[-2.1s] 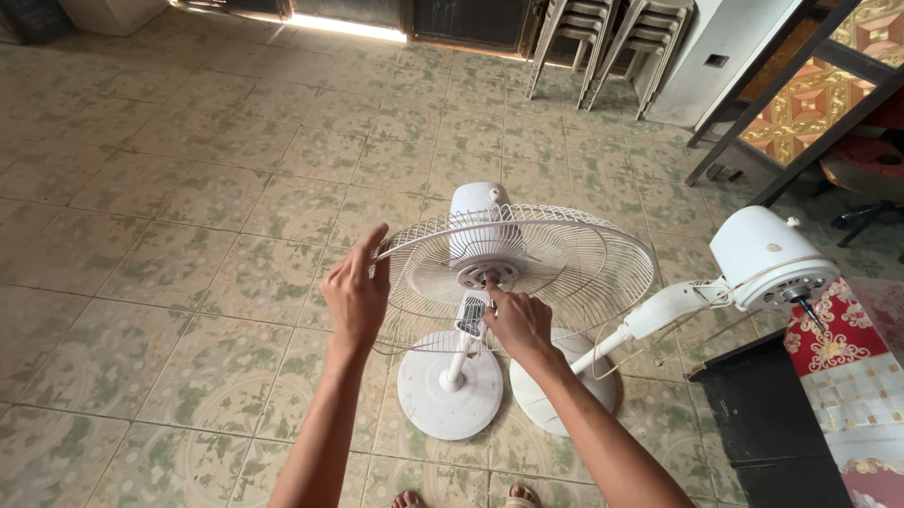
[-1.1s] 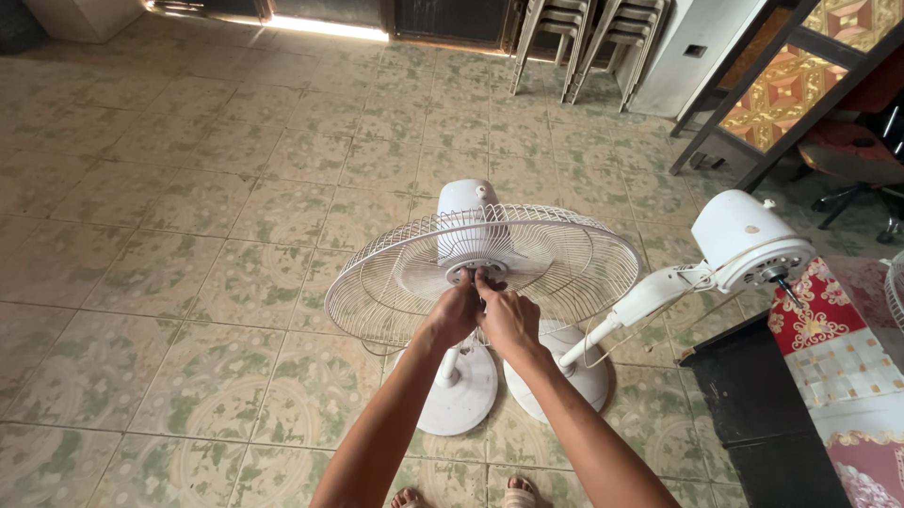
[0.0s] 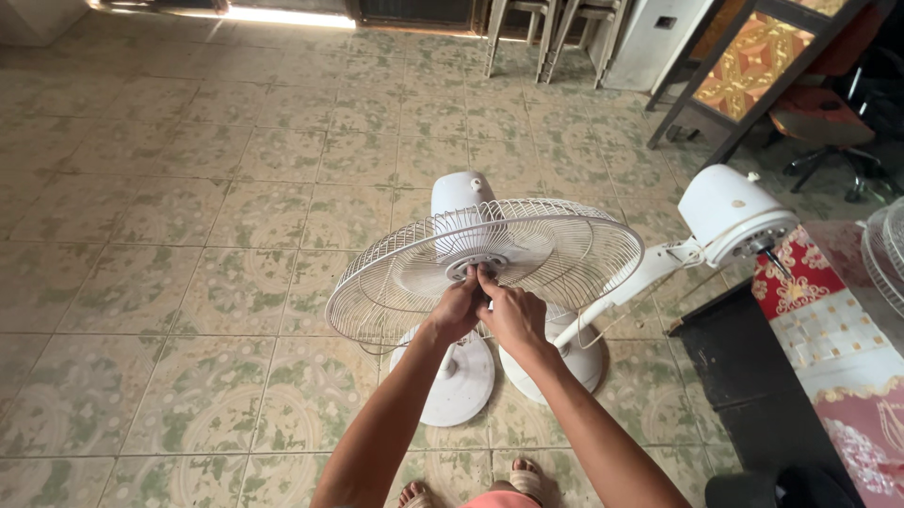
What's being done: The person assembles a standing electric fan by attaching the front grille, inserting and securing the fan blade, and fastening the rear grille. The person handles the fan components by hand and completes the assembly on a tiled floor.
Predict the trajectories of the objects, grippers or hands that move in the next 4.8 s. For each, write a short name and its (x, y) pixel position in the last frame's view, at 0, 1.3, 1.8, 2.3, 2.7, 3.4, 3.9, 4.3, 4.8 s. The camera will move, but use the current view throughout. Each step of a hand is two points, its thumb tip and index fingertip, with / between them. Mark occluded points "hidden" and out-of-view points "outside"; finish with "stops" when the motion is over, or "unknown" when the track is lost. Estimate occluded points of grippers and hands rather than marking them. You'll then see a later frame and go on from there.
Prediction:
white plastic locking nut: hidden (499, 308) (494, 329) (498, 359) (487, 310) (473, 295) (473, 288) (474, 284) (472, 274)
left hand: (471, 268)/(494, 267) (463, 274)/(485, 280) (463, 278)/(484, 286) (466, 275)/(488, 275) (468, 274)/(489, 277) (467, 274)/(484, 277) (463, 264)/(484, 269) (456, 266)/(482, 270) (454, 261)/(481, 263)
right hand: (482, 310)/(477, 266) (484, 312)/(485, 273) (476, 338)/(489, 283) (503, 341)/(504, 333) (465, 316)/(499, 295) (458, 306)/(483, 276) (458, 301)/(481, 270) (460, 295)/(486, 268) (458, 282)/(487, 265)

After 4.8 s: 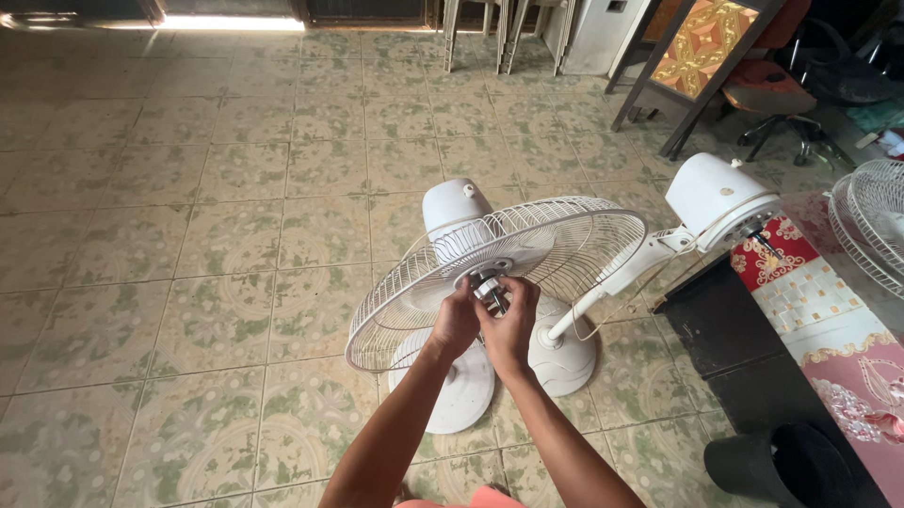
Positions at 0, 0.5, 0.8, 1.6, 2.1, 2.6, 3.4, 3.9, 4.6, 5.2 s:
white plastic locking nut: (489, 289) (487, 280) (486, 277) hidden hidden (486, 282) (482, 275) (484, 269) stops
right hand: (475, 299)/(503, 279) (475, 291)/(500, 269) (476, 288)/(497, 268) (469, 288)/(490, 273) (478, 299)/(488, 277) (523, 261)/(508, 271) (509, 249)/(491, 264) (511, 243)/(494, 257) (479, 281)/(501, 262) (510, 234)/(515, 244)

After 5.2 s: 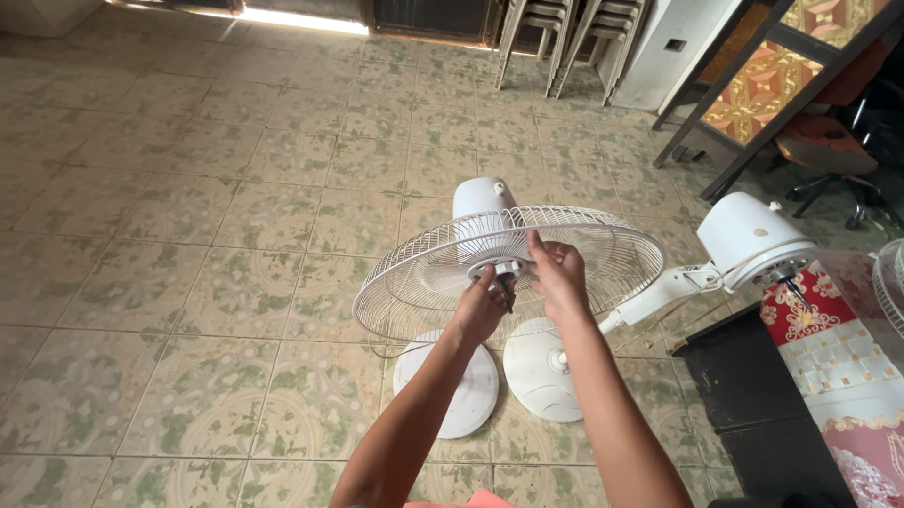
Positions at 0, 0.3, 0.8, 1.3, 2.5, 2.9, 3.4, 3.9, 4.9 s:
white plastic locking nut: (507, 268) (509, 275) (510, 273) (508, 271) (508, 272) (503, 270) (499, 271) (494, 271) (489, 262)
right hand: (530, 232)/(535, 246) (532, 226)/(532, 228) (522, 240)/(523, 229) (567, 208)/(552, 211) (521, 268)/(513, 284) (493, 274)/(513, 278) (488, 276)/(506, 278) (485, 280)/(508, 269) (479, 267)/(500, 254)

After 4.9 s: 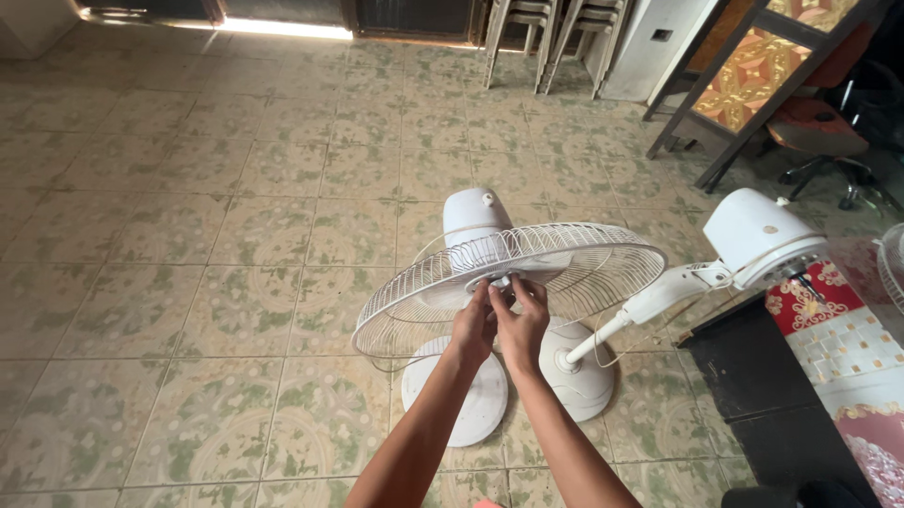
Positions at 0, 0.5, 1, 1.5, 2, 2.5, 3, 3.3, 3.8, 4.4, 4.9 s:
right hand: (492, 291)/(511, 275) (494, 284)/(513, 272) (491, 290)/(512, 277) (493, 291)/(520, 282) (491, 291)/(517, 272) (490, 286)/(512, 277) (499, 279)/(502, 288) (519, 274)/(503, 294) (533, 283)/(516, 300) (534, 298)/(535, 287) (554, 299)/(533, 309)

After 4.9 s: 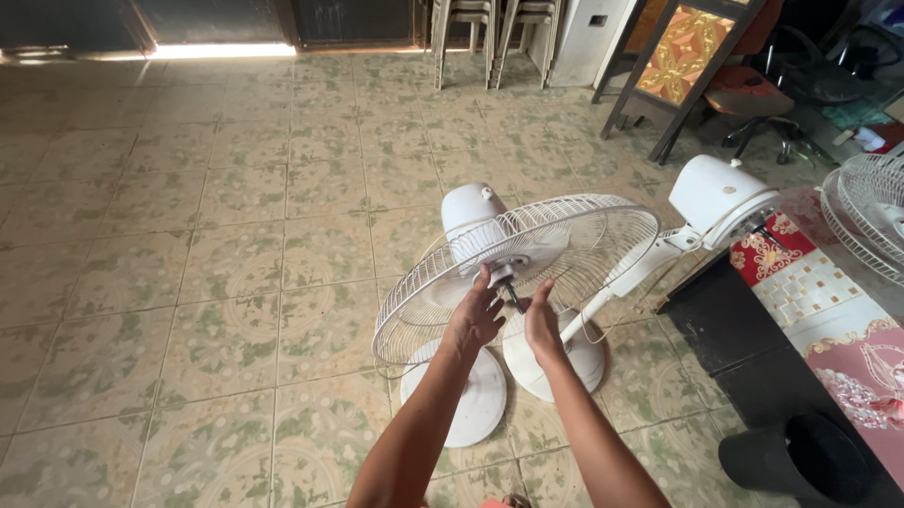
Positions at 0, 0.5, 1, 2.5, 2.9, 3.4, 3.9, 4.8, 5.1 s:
white wire rear fan grille: (507, 270) (504, 269) (498, 264) (504, 277) (503, 287) stops
white plastic locking nut: (501, 274) (497, 273) (493, 269) (489, 282) (489, 290) stops
left hand: (479, 269)/(489, 277) (474, 267)/(487, 281) (469, 264)/(488, 282) (473, 287)/(486, 288) (491, 291)/(493, 300) (495, 291)/(497, 300) (496, 289)/(499, 305) (501, 295)/(495, 307) (470, 304)/(496, 301)
right hand: (545, 282)/(526, 296) (540, 272)/(532, 266) (538, 268)/(515, 298) (497, 277)/(519, 295) (501, 282)/(511, 306) (504, 282)/(501, 300) (508, 278)/(500, 309) (510, 285)/(492, 309) (505, 284)/(514, 293)

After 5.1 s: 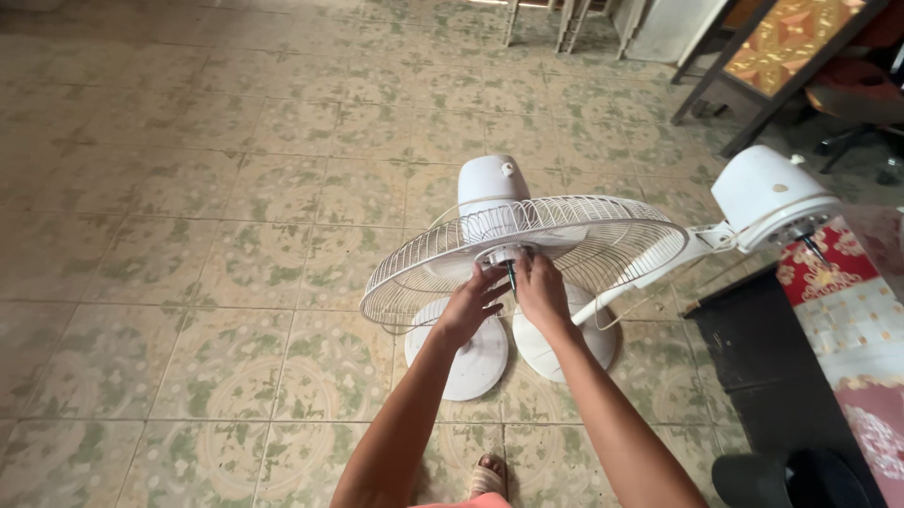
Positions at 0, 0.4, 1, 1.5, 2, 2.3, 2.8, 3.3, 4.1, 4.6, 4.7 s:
white wire rear fan grille: (514, 254) (503, 259) (509, 266) (503, 269) (512, 258) (512, 258) hidden hidden hidden hidden hidden
left hand: (474, 264)/(503, 268) (484, 277)/(506, 275) (498, 276)/(517, 280) (488, 300)/(514, 297) (647, 331)/(671, 334) (821, 397)/(850, 404) outside outside outside outside outside
right hand: (513, 251)/(523, 263) (469, 267)/(510, 259) (479, 267)/(504, 253) (483, 280)/(510, 295) (679, 335)/(675, 328) (853, 421)/(871, 406) outside outside outside outside outside

